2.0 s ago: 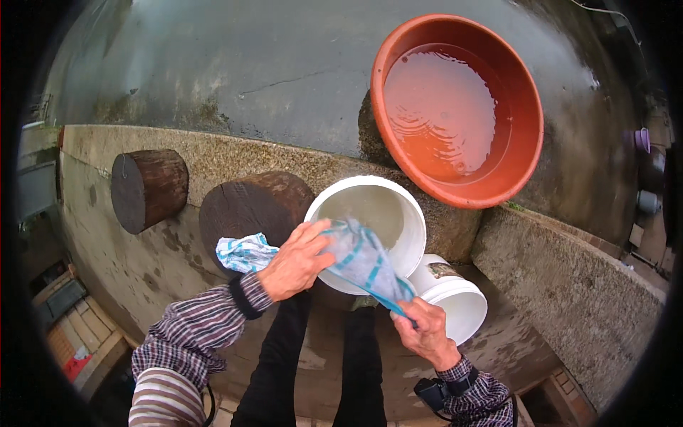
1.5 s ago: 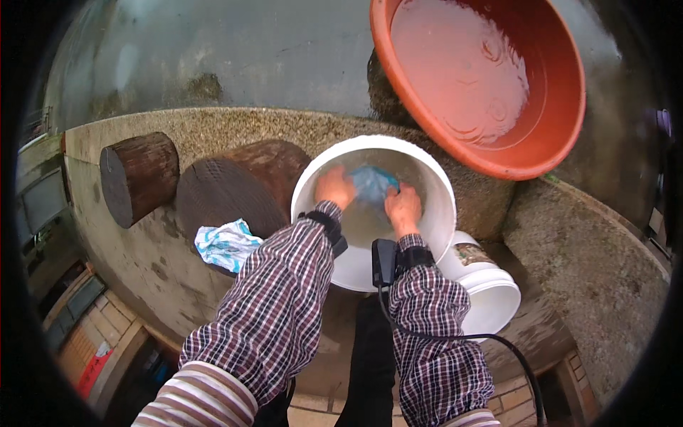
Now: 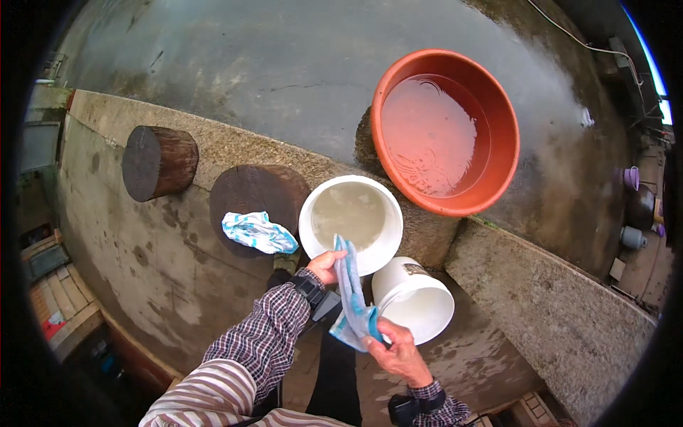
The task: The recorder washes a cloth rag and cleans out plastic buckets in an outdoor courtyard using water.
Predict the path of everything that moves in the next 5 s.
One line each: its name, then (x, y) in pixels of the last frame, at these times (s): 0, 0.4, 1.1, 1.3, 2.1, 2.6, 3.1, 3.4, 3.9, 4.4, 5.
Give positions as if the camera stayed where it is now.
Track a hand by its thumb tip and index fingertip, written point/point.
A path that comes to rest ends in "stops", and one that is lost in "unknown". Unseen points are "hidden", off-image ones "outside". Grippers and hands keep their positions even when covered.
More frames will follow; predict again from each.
blue and white cloth rag: (352, 302) (366, 263) (348, 265) (344, 257) (355, 321) outside (380, 392) (373, 361) (368, 380) outside hidden
left hand: (343, 246)/(352, 249) (348, 264)/(358, 260) (349, 272)/(354, 275) (350, 272)/(341, 269) (330, 272)/(333, 264) (336, 353)/(388, 355) (312, 377)/(334, 379) (333, 354)/(339, 367) (388, 414)/(390, 415) unknown
right hand: (367, 338)/(372, 335) (406, 248)/(407, 238) (356, 232)/(358, 227) (352, 231)/(356, 234) (358, 367)/(381, 352) outside (467, 362)/(444, 362) (427, 306)/(406, 321) (396, 298)/(381, 313) (453, 409)/(416, 365) unknown

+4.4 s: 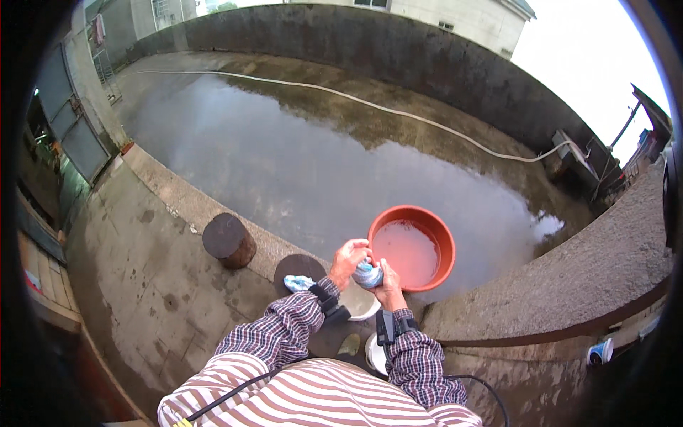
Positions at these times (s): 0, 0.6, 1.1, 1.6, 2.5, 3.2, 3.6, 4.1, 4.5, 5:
blue and white cloth rag: (368, 274) (351, 267) (372, 252) (369, 245) hidden (363, 288) (339, 310) (280, 282) (284, 281) (283, 277)
left hand: (366, 250)/(367, 244) (338, 240)/(364, 260) (360, 234)/(363, 238) (359, 207)/(363, 232) (384, 247)/(378, 253) (389, 299)/(384, 294) (329, 304)/(328, 307) (274, 277)/(275, 282) (283, 285)/(277, 278) (276, 274)/(274, 267)
right hand: (384, 258)/(375, 259) (347, 281)/(348, 270) (388, 252)/(383, 251) (393, 230)/(385, 237) (355, 267)/(354, 264) (366, 278)/(359, 283) (358, 295)/(357, 289) (356, 322)/(366, 326) (360, 316)/(366, 320) (357, 318)/(356, 324)

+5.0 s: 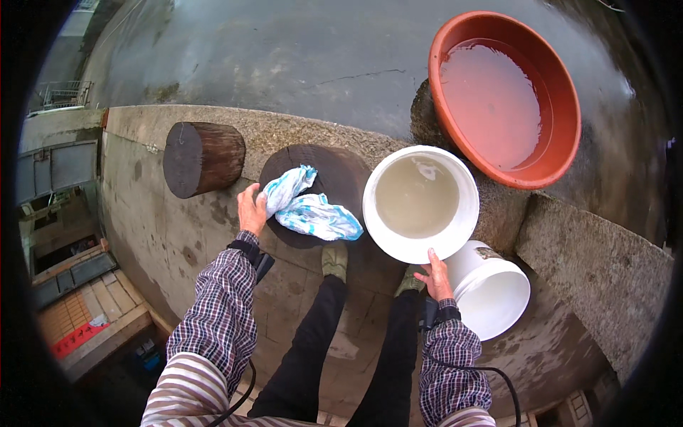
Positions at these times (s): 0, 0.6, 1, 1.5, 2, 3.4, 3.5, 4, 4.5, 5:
blue and white cloth rag: (286, 188) (279, 182) (282, 183) (283, 184) (267, 197) stops
white plastic bucket with wire handle: (420, 204) (420, 204) (423, 205) (424, 204) (418, 203) (160, 328) (163, 290) outside hidden (122, 212)
left hand: (264, 198)/(259, 185) (265, 201)/(253, 185) (267, 202)/(255, 184) (268, 220)/(256, 198) (277, 266)/(268, 252) (244, 298)/(266, 300) (230, 304)/(254, 300) (199, 192)/(224, 209) (275, 133)/(329, 147) (193, 264)/(237, 251)
right hand: (433, 251)/(430, 250) (466, 256)/(448, 251) (483, 232)/(470, 230) (481, 239)/(476, 246) (422, 216)/(421, 225) unknown

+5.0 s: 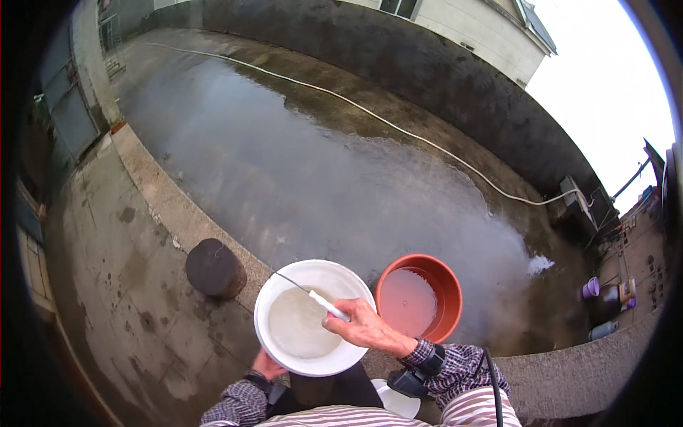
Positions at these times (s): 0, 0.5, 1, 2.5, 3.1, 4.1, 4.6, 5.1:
white plastic bucket with wire handle: (315, 317) (271, 384) (307, 376) (295, 312) (323, 230) (350, 248) (363, 270) (366, 280)
left hand: (266, 344)/(283, 346) (260, 402)/(266, 401) (336, 419)/(334, 415) (252, 350)/(255, 354) (320, 271)/(320, 256) (283, 278)/(286, 280) (286, 275)/(288, 279) (293, 279)/(291, 279)
right hand: (324, 322)/(328, 322) (267, 396)/(287, 396) (352, 386)/(338, 384) (314, 287)/(318, 291) (363, 227)/(362, 232) (352, 234)/(350, 237) (361, 237)/(361, 239) (363, 259)/(364, 260)

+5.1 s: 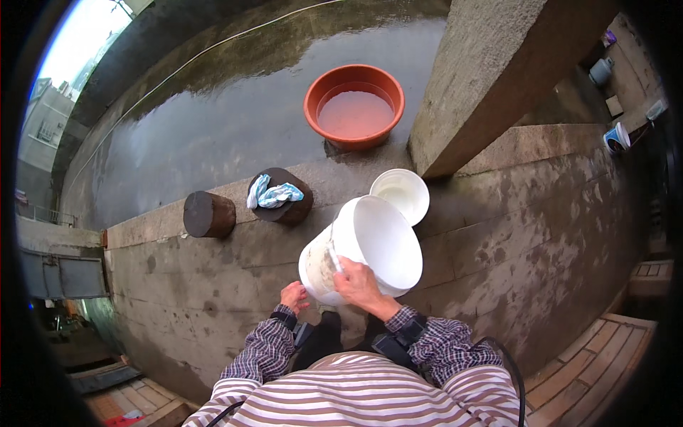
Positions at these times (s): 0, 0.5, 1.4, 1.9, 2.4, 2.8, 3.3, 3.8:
white plastic bucket with wire handle: (361, 252) (335, 263) (335, 287) (341, 296) (358, 293) (383, 269) (433, 263) (432, 246)
left hand: (304, 286)/(303, 282) (271, 307)/(272, 305) (339, 291)/(339, 287) (349, 290)/(345, 292) (362, 294)/(358, 295) (355, 294)/(351, 294) (311, 313)/(310, 318) (329, 309)/(329, 311)
right hand: (338, 272)/(341, 265) (330, 268)/(330, 263) (336, 302)/(331, 291) (351, 299)/(348, 291) (364, 302)/(358, 294) (400, 284)/(394, 280) (433, 265)/(433, 265) (434, 263)/(438, 256)

